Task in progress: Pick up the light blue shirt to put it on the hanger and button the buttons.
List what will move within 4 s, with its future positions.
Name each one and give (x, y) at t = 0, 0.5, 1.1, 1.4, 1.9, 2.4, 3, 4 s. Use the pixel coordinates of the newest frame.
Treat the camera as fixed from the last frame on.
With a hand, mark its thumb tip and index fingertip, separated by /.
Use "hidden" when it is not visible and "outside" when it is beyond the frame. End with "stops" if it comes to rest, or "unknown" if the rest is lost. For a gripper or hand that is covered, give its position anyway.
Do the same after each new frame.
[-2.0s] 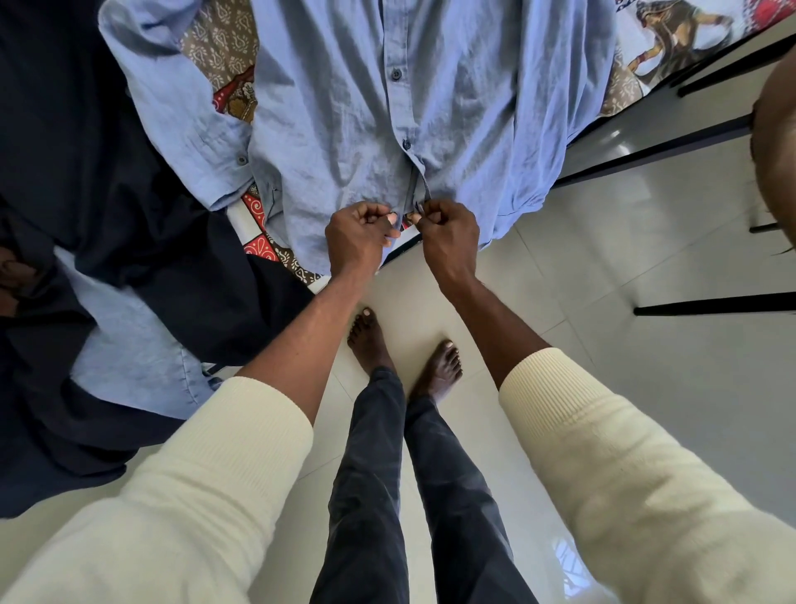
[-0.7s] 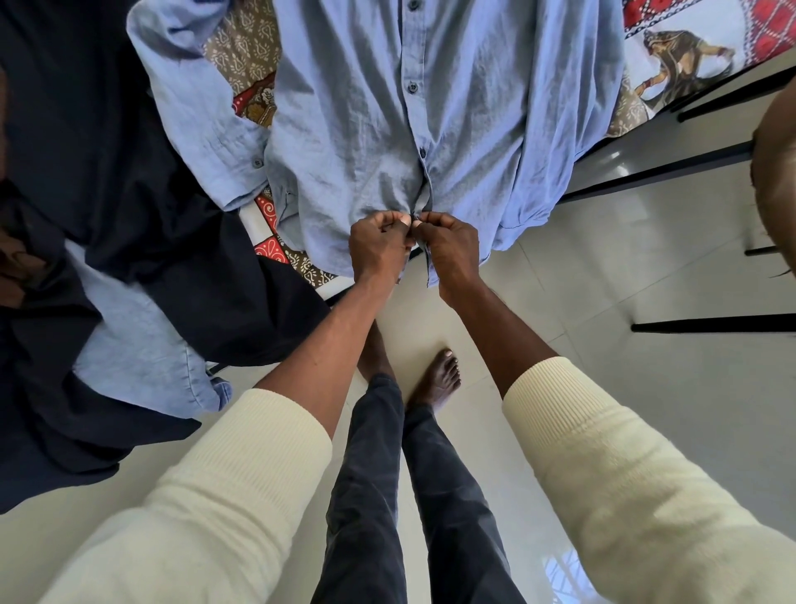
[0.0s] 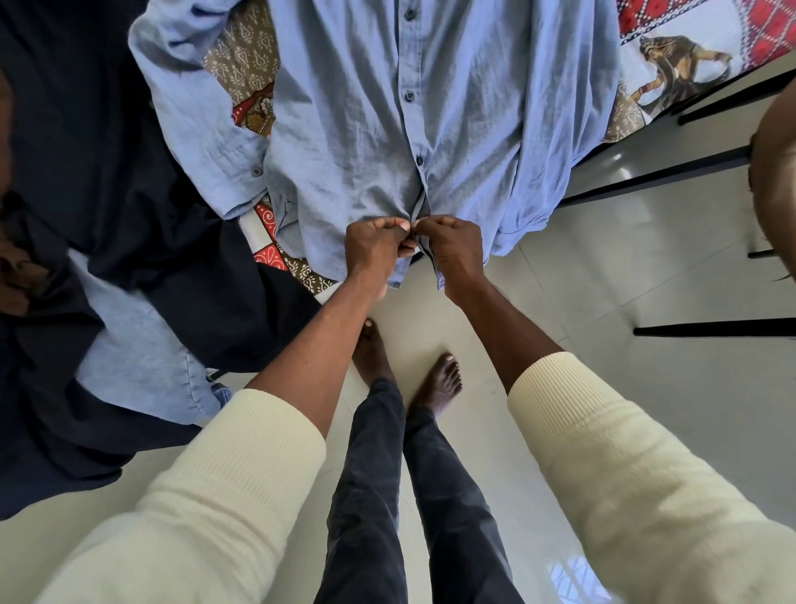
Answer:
light blue button-up shirt: (417, 100) (416, 96) (417, 93) (416, 95) (416, 95) (415, 94) (420, 27) outside
left hand: (405, 231)/(410, 231) (398, 226)/(405, 234) (413, 225)/(413, 236) (407, 223)/(413, 233) (398, 214)/(404, 233) (400, 224)/(405, 235) (376, 98)/(384, 85) outside
right hand: (419, 234)/(416, 239) (412, 227)/(410, 230) (418, 225)/(413, 230) (419, 229)/(413, 230) (415, 223)/(412, 230) (419, 222)/(417, 225) (501, 97)/(481, 85) outside

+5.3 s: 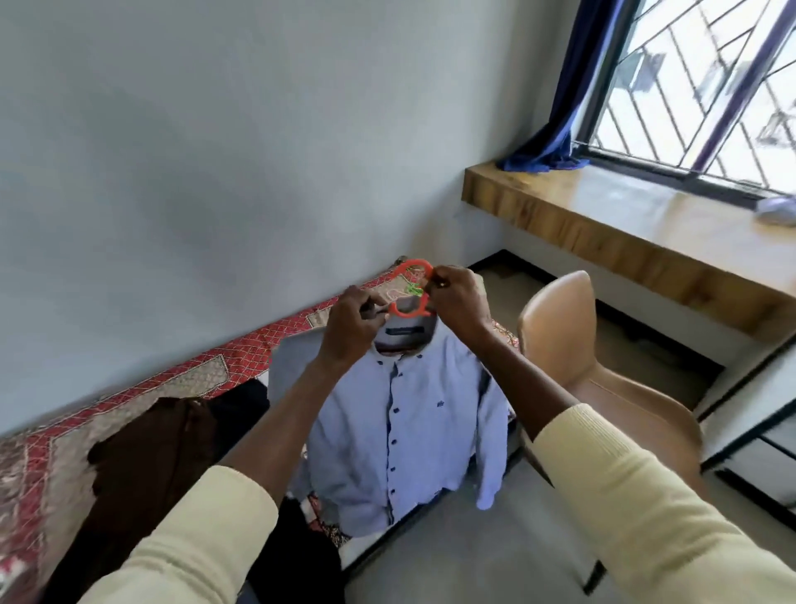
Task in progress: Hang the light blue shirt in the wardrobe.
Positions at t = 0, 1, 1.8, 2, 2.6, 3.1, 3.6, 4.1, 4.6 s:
light blue button-up shirt: (398, 430) outside outside outside outside outside outside outside outside
orange plastic hanger: (412, 303) (656, 482) hidden hidden hidden hidden hidden hidden hidden
left hand: (385, 317)/(382, 307) (510, 408)/(532, 403) outside outside outside outside outside outside outside
right hand: (426, 283)/(428, 293) (697, 401)/(709, 426) unknown

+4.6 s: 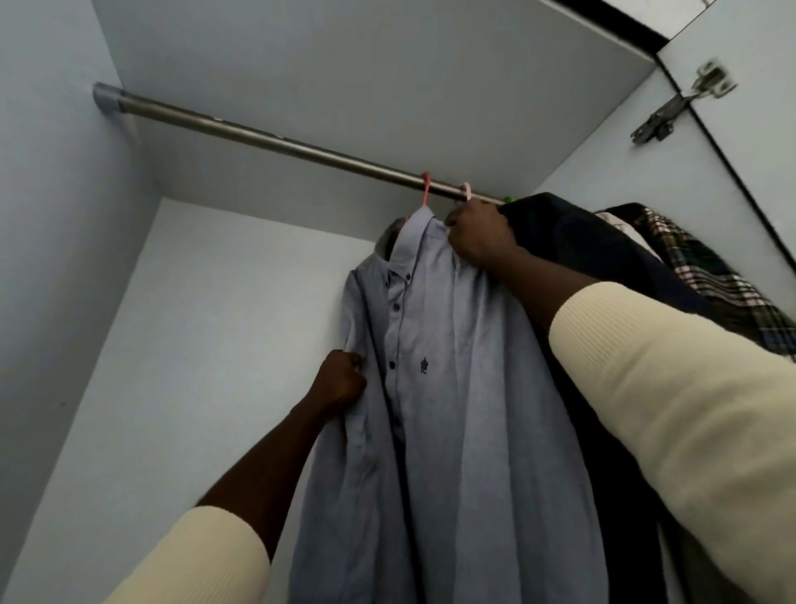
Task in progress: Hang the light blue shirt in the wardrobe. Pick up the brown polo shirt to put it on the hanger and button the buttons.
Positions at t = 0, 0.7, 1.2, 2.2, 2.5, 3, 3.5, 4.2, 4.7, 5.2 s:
light blue button-up shirt: (429, 417) (454, 463) (587, 549) hidden hidden hidden hidden hidden hidden hidden
left hand: (353, 382)/(359, 370) (372, 441)/(366, 378) outside/(391, 589) unknown
right hand: (456, 230)/(449, 231) (499, 359)/(529, 332) outside unknown

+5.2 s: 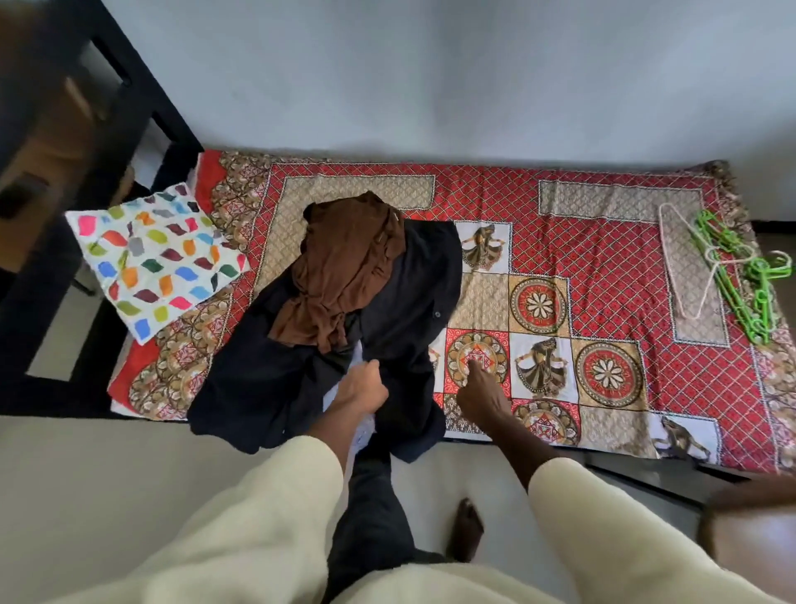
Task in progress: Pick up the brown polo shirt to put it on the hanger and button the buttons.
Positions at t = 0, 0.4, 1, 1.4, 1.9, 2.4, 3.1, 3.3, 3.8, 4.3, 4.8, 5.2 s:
brown polo shirt: (342, 268) (342, 268) (342, 268) (350, 254) (362, 245) (362, 297) (454, 347) (472, 387) (508, 353) (528, 332) (529, 349) (548, 360)
left hand: (377, 384)/(375, 370) (337, 284)/(341, 289) (309, 239)/(315, 237) (334, 262)/(323, 262) (346, 259)/(359, 250) (334, 220)/(338, 233) (444, 330)/(471, 327) (508, 330)/(551, 339) (498, 257)/(638, 162) (444, 257)/(441, 264) (569, 289)/(587, 275) (503, 285)/(530, 285)
right hand: (469, 394)/(470, 367) (391, 295)/(398, 293) (367, 287)/(373, 293) (342, 249)/(350, 266) (364, 238)/(358, 254) (350, 268)/(355, 259) (419, 414)/(432, 390) (545, 470)/(555, 478) (678, 401)/(676, 376) outside/(773, 404) outside outside

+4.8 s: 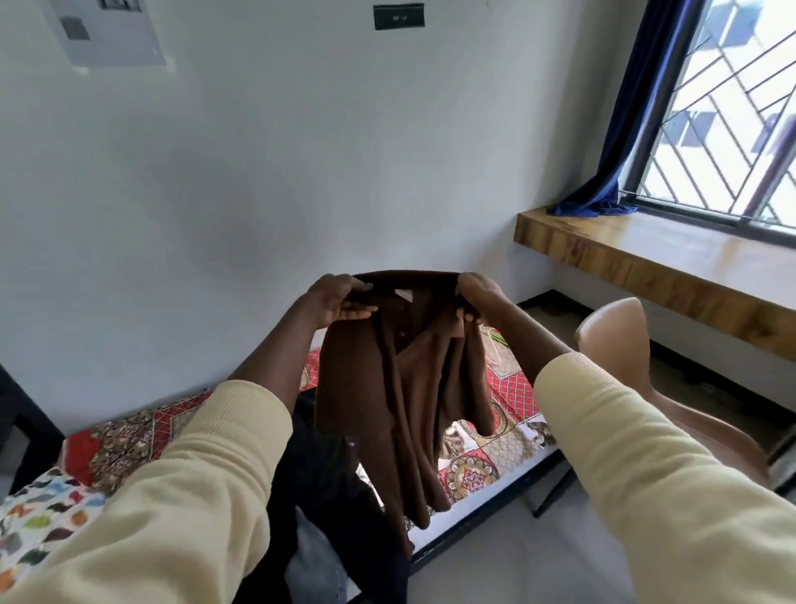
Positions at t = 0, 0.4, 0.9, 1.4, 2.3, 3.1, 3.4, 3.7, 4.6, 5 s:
brown polo shirt: (402, 380) (418, 387) (439, 386) (455, 443) (448, 450) stops
pink plastic hanger: (478, 337) (478, 337) (478, 337) (478, 337) (478, 337) (478, 337) (477, 340) (473, 342) (446, 307) (418, 345)
left hand: (369, 294)/(374, 292) (354, 311)/(363, 309) (367, 334)/(383, 328) (391, 380)/(398, 383) (409, 344)/(408, 342) (480, 326)/(478, 323) (480, 335)/(477, 326) (475, 337)/(472, 329) (457, 295)/(450, 303) (409, 309)/(404, 307)
right hand: (464, 290)/(458, 295) (486, 302)/(486, 302) (514, 350)/(508, 340) (533, 368)/(540, 368) (489, 327)/(486, 332) (517, 342)/(517, 348) (499, 350)/(505, 354) (493, 349)/(490, 351) (457, 322)/(453, 323) (461, 325)/(455, 326)

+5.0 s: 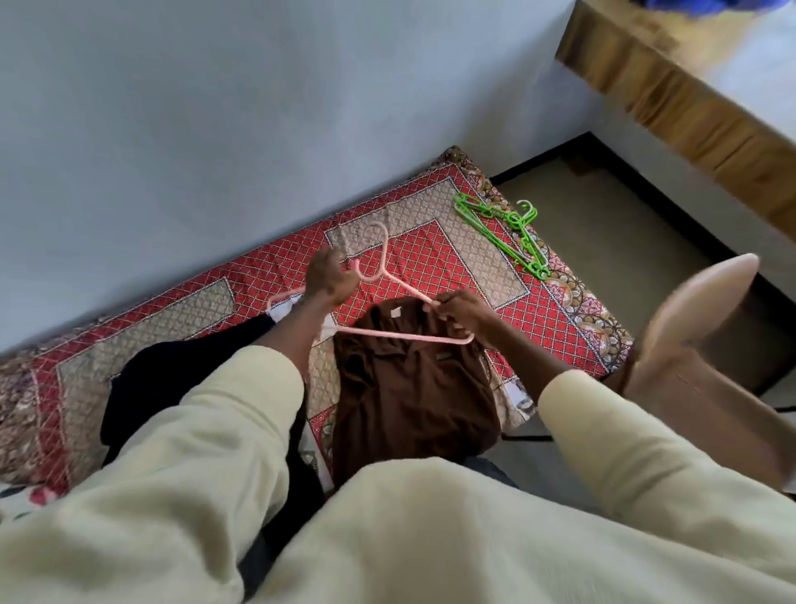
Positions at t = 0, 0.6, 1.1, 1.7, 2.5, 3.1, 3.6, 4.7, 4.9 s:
brown polo shirt: (410, 386) (410, 386) (406, 406) (406, 397) (414, 398) (412, 403) (408, 397) (409, 404) (409, 405)
pink plastic hanger: (373, 303) (357, 308) (356, 324) (372, 331) (413, 314) (414, 317) (401, 312) stops
left hand: (349, 274)/(342, 262) (360, 268)/(354, 289) (357, 297)/(351, 303) (365, 304)/(364, 317) (386, 318)/(383, 315) (354, 335)/(351, 339) (380, 312)/(379, 314) (393, 350)/(399, 345) (398, 344)/(397, 341)
right hand: (438, 310)/(427, 312) (456, 298)/(456, 305) (432, 339)/(432, 349) (431, 326)/(430, 326) (427, 295)/(427, 298) (424, 299)/(424, 302) (414, 303)/(412, 304) (408, 346)/(410, 347) (411, 340)/(412, 342)

